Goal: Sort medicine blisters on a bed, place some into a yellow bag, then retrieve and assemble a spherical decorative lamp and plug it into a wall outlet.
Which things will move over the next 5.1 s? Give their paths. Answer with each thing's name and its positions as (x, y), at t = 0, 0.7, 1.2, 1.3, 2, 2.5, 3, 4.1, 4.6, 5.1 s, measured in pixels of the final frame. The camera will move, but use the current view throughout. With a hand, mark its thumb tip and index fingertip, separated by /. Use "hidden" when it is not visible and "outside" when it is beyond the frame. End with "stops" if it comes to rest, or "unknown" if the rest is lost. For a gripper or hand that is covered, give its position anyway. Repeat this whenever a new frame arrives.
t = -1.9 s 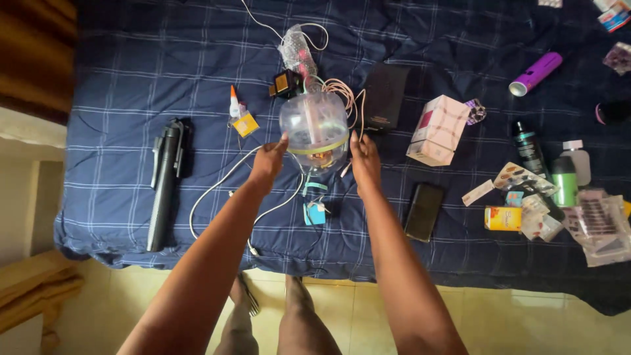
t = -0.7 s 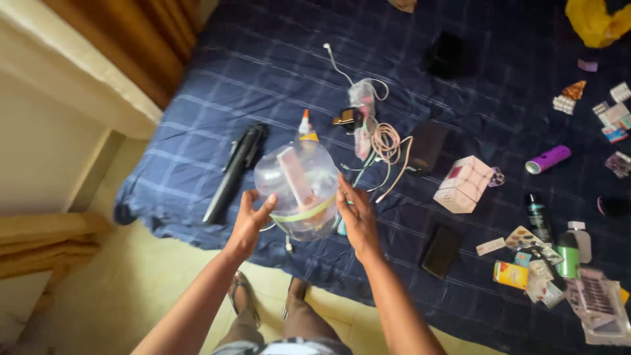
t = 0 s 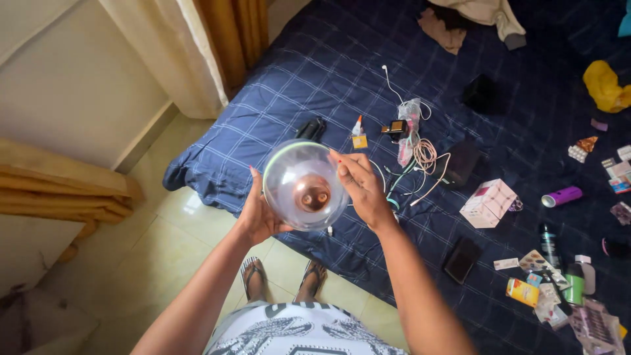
clear spherical lamp with copper center and green band: (306, 185) (274, 197) (252, 186) (253, 186) (260, 194) (261, 205) (242, 231) (149, 269) (72, 283) (19, 305)
left hand: (250, 171)/(296, 188) (217, 184)/(275, 209) (221, 206)/(200, 157) (229, 221)/(198, 154) (248, 253)/(190, 164) (267, 262)/(218, 198) (232, 259)/(174, 221) (87, 328)/(177, 272) (23, 354)/(139, 305) outside/(78, 325)
right hand: (340, 168)/(332, 154) (286, 194)/(295, 161) (311, 191)/(305, 172) (311, 192)/(301, 177) (319, 190)/(294, 176) (313, 185)/(295, 170) (287, 196)/(275, 189) (162, 294)/(131, 213) (71, 313)/(49, 217) outside/(1, 239)

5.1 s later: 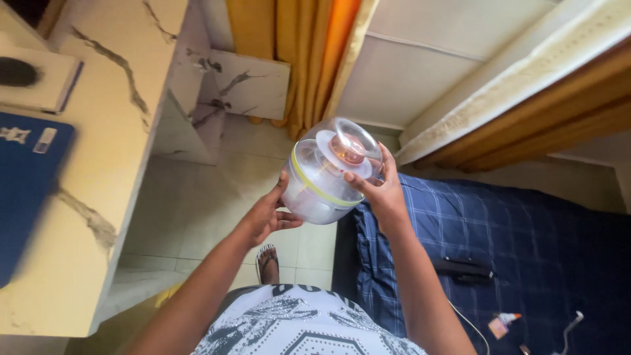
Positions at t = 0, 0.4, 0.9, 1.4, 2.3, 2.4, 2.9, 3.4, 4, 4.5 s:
clear spherical lamp with copper center and green band: (332, 172) (297, 155) (275, 107) (281, 60) (228, 80) (219, 84) (209, 109) (216, 123) (225, 118) (228, 111)
left hand: (282, 177)/(299, 198) (255, 168)/(277, 171) (224, 118)/(284, 127) (234, 77)/(285, 86) (173, 110)/(231, 107) (163, 116)/(228, 112) (144, 139)/(224, 136) (170, 160)/(222, 176) (202, 134)/(193, 173) (206, 142)/(200, 157)
right hand: (348, 177)/(378, 144) (290, 180)/(338, 126) (313, 113)/(303, 74) (310, 71)/(308, 20) (258, 97)/(248, 23) (248, 102)/(240, 26) (237, 124)/(231, 53) (247, 108)/(235, 81) (251, 70)/(235, 103) (257, 70)/(243, 90)

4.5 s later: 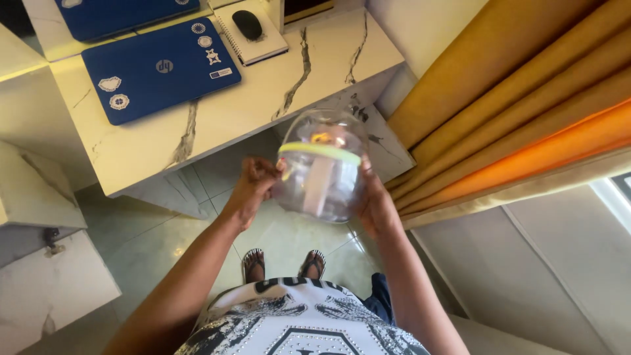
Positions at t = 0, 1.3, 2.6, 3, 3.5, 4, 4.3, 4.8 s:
clear spherical lamp with copper center and green band: (321, 166) (301, 168) (166, 142) (118, 136) (110, 139) (111, 141) (111, 138) (112, 136)
left hand: (285, 170)/(273, 173) (269, 186)/(264, 150) (154, 192)/(111, 129) (118, 185)/(54, 125) (111, 185)/(52, 132) (112, 186)/(54, 134) (109, 184)/(53, 134) (101, 180)/(64, 144)
right hand: (368, 163)/(348, 161) (324, 192)/(348, 135) (197, 185)/(202, 105) (157, 171)/(146, 96) (145, 170)/(136, 97) (144, 171)/(140, 99) (147, 170)/(136, 97) (147, 171)/(147, 103)

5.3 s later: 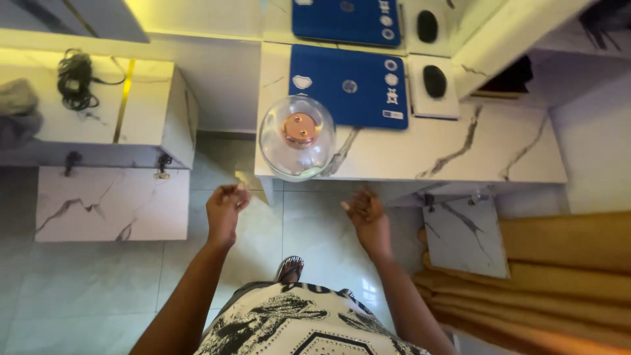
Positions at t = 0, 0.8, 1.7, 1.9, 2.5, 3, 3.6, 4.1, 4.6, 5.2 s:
left hand: (239, 188)/(240, 188) (361, 268)/(352, 269) (379, 336)/(372, 336) (379, 342)/(362, 337) outside outside outside outside outside outside
right hand: (347, 209)/(359, 192) (435, 329)/(421, 335) outside outside outside outside outside outside outside outside

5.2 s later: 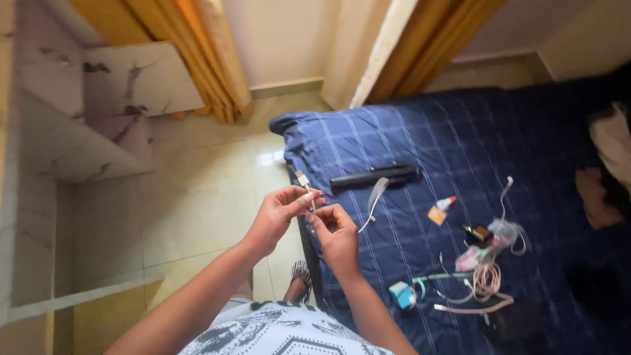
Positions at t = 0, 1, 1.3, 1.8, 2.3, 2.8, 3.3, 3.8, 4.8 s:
white USB cable: (375, 195) (229, 188) (238, 183) (195, 170) (273, 77) (356, 39) (383, 23) (453, 43) (539, 27)
left hand: (312, 195)/(318, 196) (13, 147)/(24, 132) (109, 127)/(114, 118) (199, 119)/(210, 124) (263, 52)/(268, 50) (324, 14)/(328, 18) outside (468, 2)/(463, 9) outside
right hand: (309, 217)/(315, 219) (349, 193)/(352, 195) (299, 165)/(296, 147) (203, 118)/(203, 114) (294, 33)/(289, 39) outside (452, 1)/(451, 2) (504, 37)/(502, 43) outside

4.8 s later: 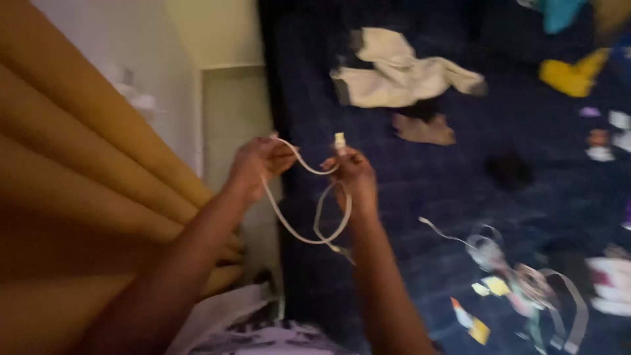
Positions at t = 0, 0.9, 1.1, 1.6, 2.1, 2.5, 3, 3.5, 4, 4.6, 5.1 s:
white USB cable: (315, 212) (229, 109) (197, 104) (198, 115) (192, 116) (191, 117) (189, 112) (231, 119) (268, 127) (296, 153) (324, 174)
left hand: (272, 129)/(278, 141) (195, 111)/(199, 114) (191, 114)/(194, 118) (202, 128)/(202, 128) (197, 127)/(197, 128) (193, 123)/(194, 124) (191, 115)/(191, 116) (190, 104)/(195, 105) (180, 102)/(188, 103) (252, 138)/(257, 143) (309, 149)/(313, 157)
right hand: (345, 145)/(341, 144) (214, 67)/(214, 70) (199, 75)/(201, 76) (172, 83)/(174, 82) (164, 86)/(169, 88) (165, 89)/(163, 90) (169, 87)/(164, 81) (256, 135)/(255, 138) (347, 147)/(346, 147) (365, 179)/(366, 177) (355, 211)/(363, 201)

